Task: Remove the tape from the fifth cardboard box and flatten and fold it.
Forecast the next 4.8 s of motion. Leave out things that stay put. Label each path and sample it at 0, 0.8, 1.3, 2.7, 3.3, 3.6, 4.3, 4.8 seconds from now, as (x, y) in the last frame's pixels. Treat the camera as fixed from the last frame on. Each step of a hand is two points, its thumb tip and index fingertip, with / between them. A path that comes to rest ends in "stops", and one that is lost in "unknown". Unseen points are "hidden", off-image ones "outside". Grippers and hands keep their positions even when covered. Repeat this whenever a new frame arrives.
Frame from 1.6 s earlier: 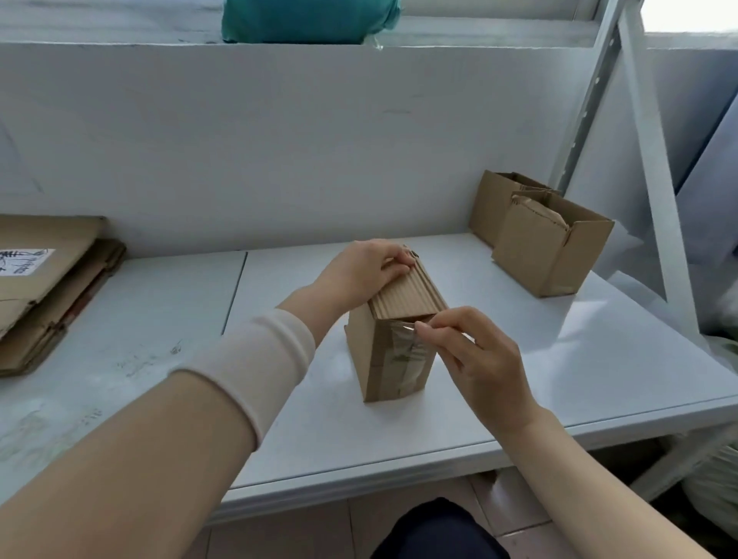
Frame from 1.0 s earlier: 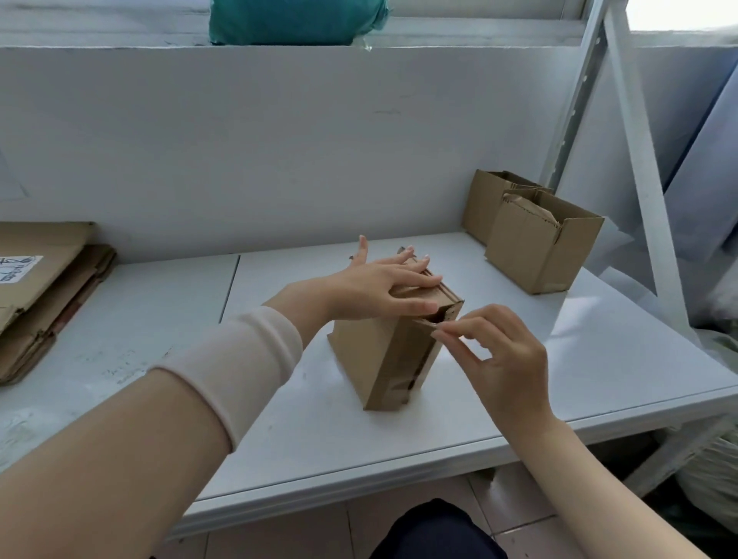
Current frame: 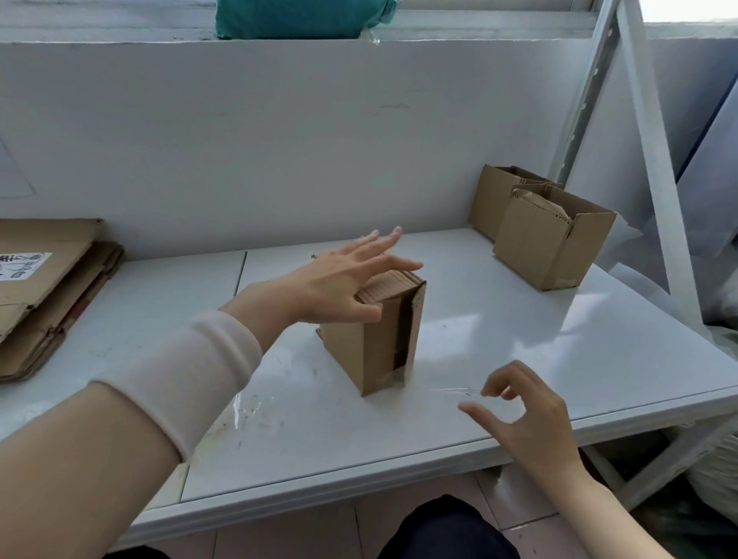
small brown cardboard box: (375, 332) (155, 251) outside outside outside outside outside outside
clear tape strip: (447, 391) (287, 399) (200, 403) (202, 380) (148, 363) (206, 412) hidden hidden
left hand: (383, 316)/(426, 268) (153, 264)/(92, 188) outside (165, 426)/(172, 373) (127, 375)/(131, 366) (187, 440)/(215, 412) outside outside
right hand: (461, 400)/(483, 393) (424, 298)/(435, 295) (221, 426)/(205, 419) (185, 399)/(180, 396) (217, 343)/(202, 339) (229, 338)/(217, 339) outside outside

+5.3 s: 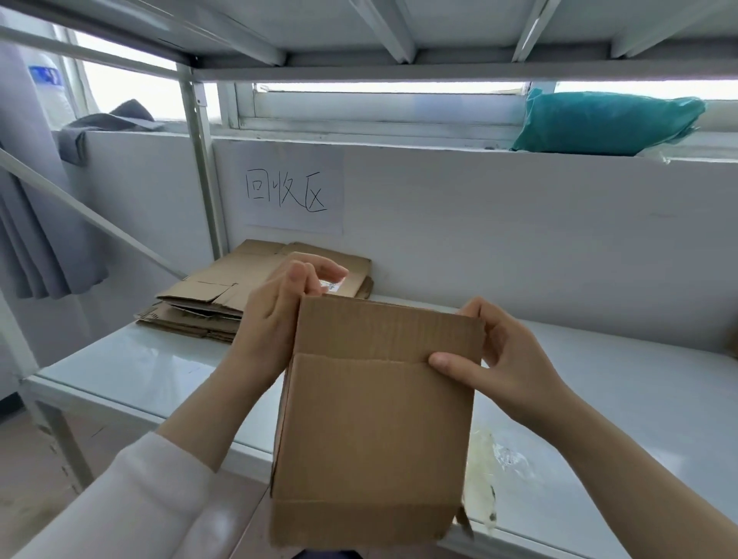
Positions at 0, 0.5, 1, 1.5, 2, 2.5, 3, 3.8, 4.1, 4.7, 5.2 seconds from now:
small brown cardboard box: (378, 421) (365, 432) (321, 371) (308, 429) (304, 431) (306, 430) (295, 429) (272, 280) (280, 292) (271, 273) (281, 271)
left hand: (306, 258)/(322, 312) (289, 246)/(324, 316) (278, 352)/(274, 337) (298, 385)/(292, 360) (290, 374)/(273, 355) (291, 391)/(272, 367) (256, 444)/(242, 432) (243, 278)/(235, 279) (259, 299)/(235, 287) (261, 277)/(255, 281) (366, 274)/(359, 265)
right hand: (422, 359)/(457, 350) (443, 295)/(469, 344) (391, 356)/(433, 312) (332, 397)/(349, 368) (327, 421)/(347, 385) (327, 434)/(348, 393) (332, 427)/(350, 395) (289, 297)/(316, 299) (287, 313)/(312, 302) (289, 294)/(311, 283) (413, 305)/(427, 289)

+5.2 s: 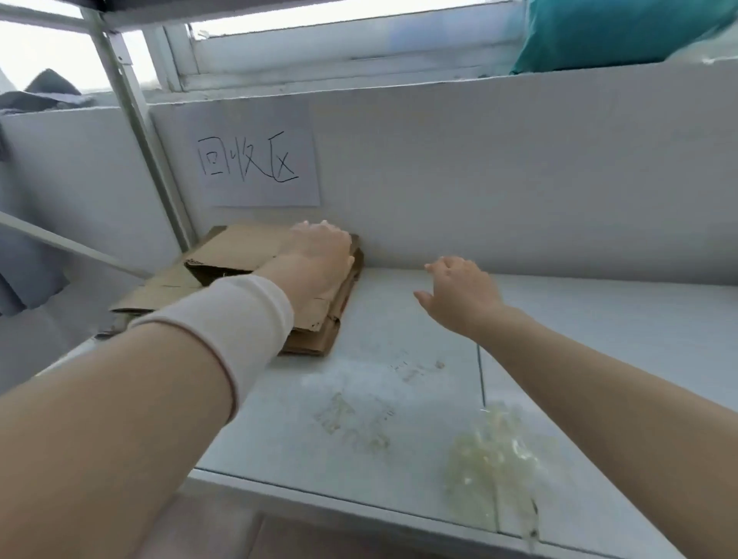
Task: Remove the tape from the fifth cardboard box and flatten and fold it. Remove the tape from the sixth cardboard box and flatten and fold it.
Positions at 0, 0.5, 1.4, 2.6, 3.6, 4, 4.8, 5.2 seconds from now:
small brown cardboard box: hidden outside outside (334, 384) (322, 389) (304, 422) (292, 416) (271, 353)
clear tape strip: hidden hidden hidden (368, 431) (351, 420) (346, 441) (376, 397) (490, 339)
left hand: (352, 250)/(342, 240) outside outside (266, 302)/(289, 318) (273, 308)/(260, 275) (338, 347)/(349, 345) (307, 409)/(329, 334) (240, 325)/(224, 274)
right hand: (413, 282)/(427, 259) outside outside (376, 363)/(378, 369) (341, 401)/(368, 387) (342, 422)/(355, 420) (396, 395)/(416, 404) (532, 332)/(554, 341)

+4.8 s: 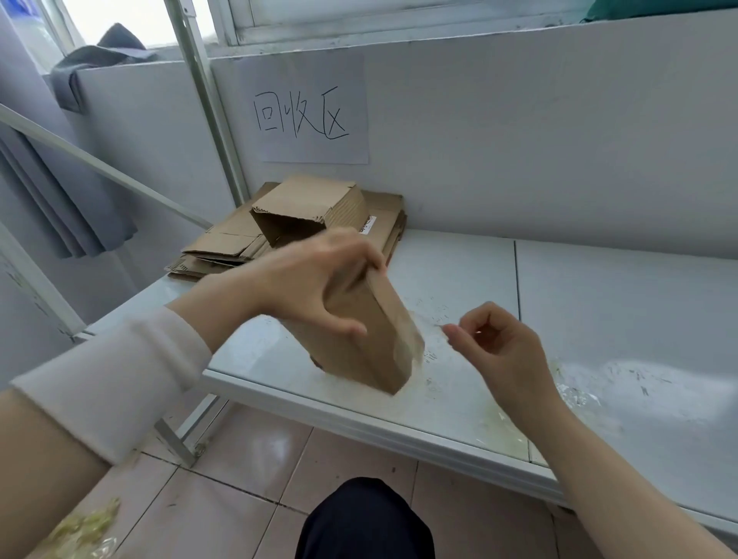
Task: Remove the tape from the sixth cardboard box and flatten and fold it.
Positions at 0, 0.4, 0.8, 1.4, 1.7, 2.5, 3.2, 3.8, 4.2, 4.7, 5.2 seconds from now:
small brown cardboard box: (360, 328) (344, 274) (378, 268) (441, 289) (462, 310) (436, 291) (403, 283) (357, 376) (364, 378) stops
clear tape strip: (422, 334) (535, 291) (586, 318) hidden hidden hidden hidden hidden hidden hidden hidden
left hand: (367, 330)/(387, 271) (315, 253)/(304, 207) (357, 247)/(329, 215) (421, 299)/(383, 241) (434, 326)/(409, 237) (410, 265)/(372, 276) (314, 224)/(327, 216) (264, 366)/(245, 330) (356, 337)/(355, 310) (350, 324)/(335, 300) (349, 333)/(326, 307)
right hand: (443, 330)/(461, 340) (579, 284)/(601, 292) (585, 311)/(594, 293) (563, 369)/(576, 329) (503, 318)/(492, 258) (488, 252)/(482, 236) (441, 291)/(481, 220) (366, 440)/(350, 392) (372, 367)/(398, 330) (372, 389)/(402, 345) (380, 407)/(408, 360)

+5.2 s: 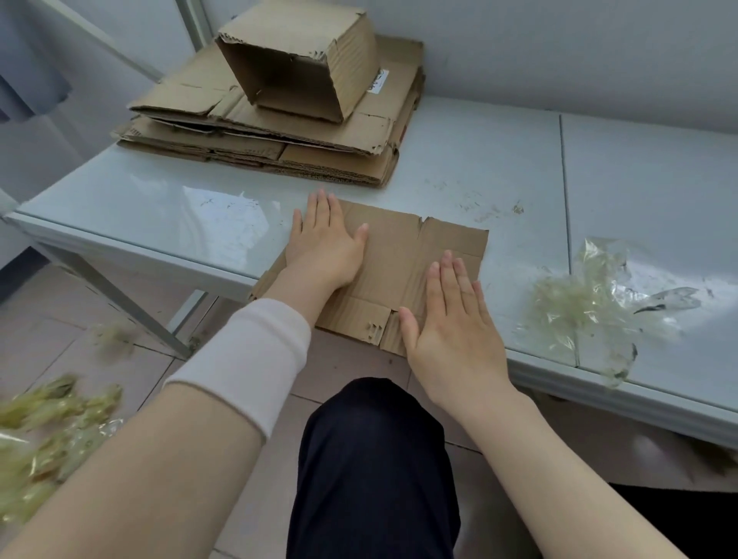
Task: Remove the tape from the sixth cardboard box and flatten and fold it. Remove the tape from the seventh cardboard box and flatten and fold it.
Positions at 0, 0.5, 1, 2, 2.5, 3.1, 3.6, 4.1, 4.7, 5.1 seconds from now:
small brown cardboard box: (386, 274) (379, 271) (343, 272) (331, 199) (321, 78) (314, 118) (310, 48) (302, 37) stops
left hand: (359, 220)/(328, 188) (326, 220)/(295, 203) (269, 226)/(252, 212) (222, 80)/(239, 73) (298, 29)/(273, 12) (293, 86)/(275, 68) outside outside outside outside
right hand: (408, 305)/(436, 252) (401, 296)/(440, 254) (391, 261)/(397, 216) (377, 149)/(416, 150) (331, 45)/(360, 64) (323, 108)/(358, 82) (386, 9)/outside outside outside outside

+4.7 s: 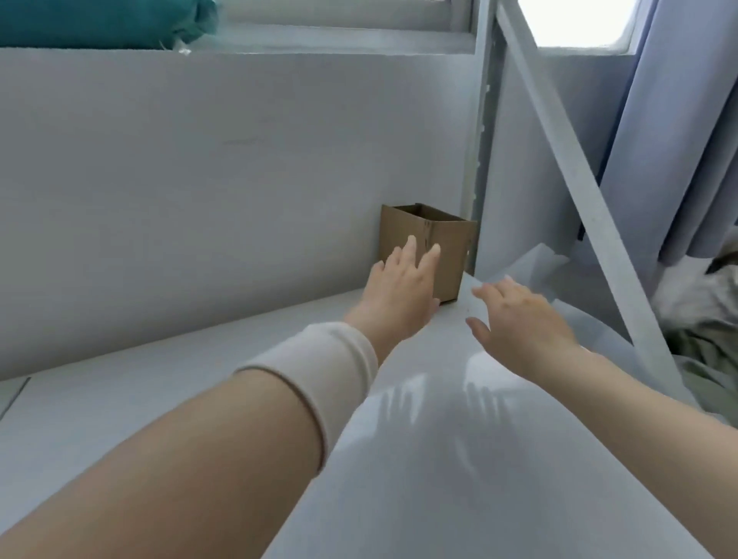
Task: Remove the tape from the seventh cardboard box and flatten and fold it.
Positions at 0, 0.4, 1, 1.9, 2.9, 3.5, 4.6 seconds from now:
small brown cardboard box: (429, 244) (432, 258) (310, 296) hidden hidden hidden hidden
left hand: (435, 293)/(433, 238) (438, 239)/(424, 225) (253, 205)/(256, 223) unknown
right hand: (465, 310)/(471, 279) (473, 288)/(479, 264) (347, 312)/(332, 292) unknown

